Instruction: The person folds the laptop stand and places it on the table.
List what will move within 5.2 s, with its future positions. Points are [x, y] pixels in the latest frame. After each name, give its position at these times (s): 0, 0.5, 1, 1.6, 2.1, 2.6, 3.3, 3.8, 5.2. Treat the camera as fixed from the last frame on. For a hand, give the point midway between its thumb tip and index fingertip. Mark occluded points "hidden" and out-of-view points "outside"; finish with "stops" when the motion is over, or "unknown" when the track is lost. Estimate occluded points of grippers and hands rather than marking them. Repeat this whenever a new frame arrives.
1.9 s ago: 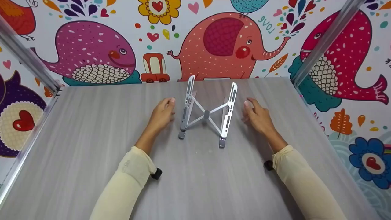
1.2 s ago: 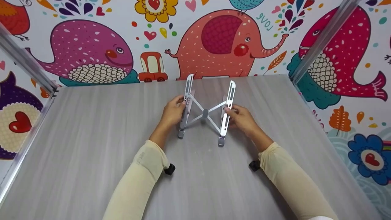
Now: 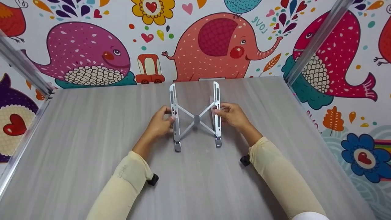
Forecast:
silver folding laptop stand: [197, 119] [195, 121] [195, 120] [195, 119] [195, 119] [195, 119] [194, 117] [194, 113] [197, 110]
left hand: [175, 118] [172, 121] [173, 118] [172, 117] [172, 115] [173, 116] [175, 116] [180, 114] [192, 111]
right hand: [213, 113] [211, 113] [212, 113] [214, 113] [214, 113] [213, 114] [210, 115] [206, 114] [200, 112]

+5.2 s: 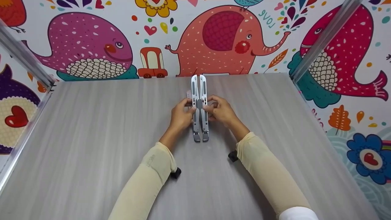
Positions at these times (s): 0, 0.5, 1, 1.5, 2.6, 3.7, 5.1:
left hand: [195, 107] [196, 107] [196, 107] [197, 107] [197, 112] [197, 128] [191, 131]
right hand: [203, 108] [202, 108] [202, 108] [202, 108] [206, 97] [196, 82] [203, 84]

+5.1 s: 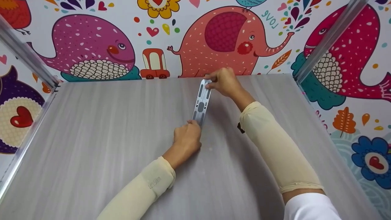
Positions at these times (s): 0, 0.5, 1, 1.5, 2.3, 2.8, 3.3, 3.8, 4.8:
left hand: [193, 133] [184, 132] [180, 131] [178, 131] [177, 129] [177, 125] [177, 124] [177, 123] [172, 118]
right hand: [204, 85] [207, 87] [209, 90] [209, 91] [219, 95] [210, 107] [210, 108] [210, 109] [214, 114]

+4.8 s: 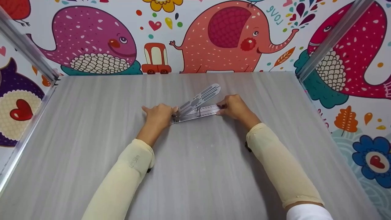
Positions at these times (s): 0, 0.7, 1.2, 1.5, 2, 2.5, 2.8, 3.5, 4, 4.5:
silver folding laptop stand: [196, 106] [196, 108] [196, 107] [197, 107] [197, 107] [197, 107] [199, 108] [201, 114] [200, 116] [199, 117]
left hand: [173, 114] [173, 111] [175, 110] [184, 111] [187, 108] [187, 105] [188, 104] [193, 105] stops
right hand: [216, 111] [218, 119] [218, 119] [219, 117] [219, 119] [218, 125] [217, 132] [208, 143] [202, 147] [198, 147]

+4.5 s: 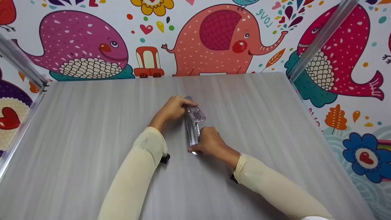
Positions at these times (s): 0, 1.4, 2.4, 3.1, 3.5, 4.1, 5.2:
left hand: [189, 110] [177, 112] [180, 116] [182, 114] [183, 114] [182, 109] [184, 110]
right hand: [193, 150] [206, 111] [203, 112] [199, 119] [196, 116] [198, 106] [194, 123]

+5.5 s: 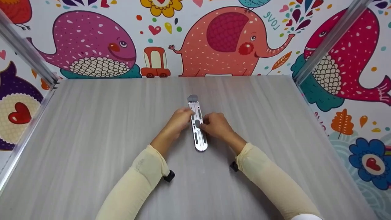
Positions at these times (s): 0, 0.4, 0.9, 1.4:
silver folding laptop stand: [197, 123] [197, 123] [198, 115] [198, 113]
left hand: [195, 116] [200, 143] [200, 134] [201, 132]
right hand: [201, 128] [199, 143] [200, 137] [201, 136]

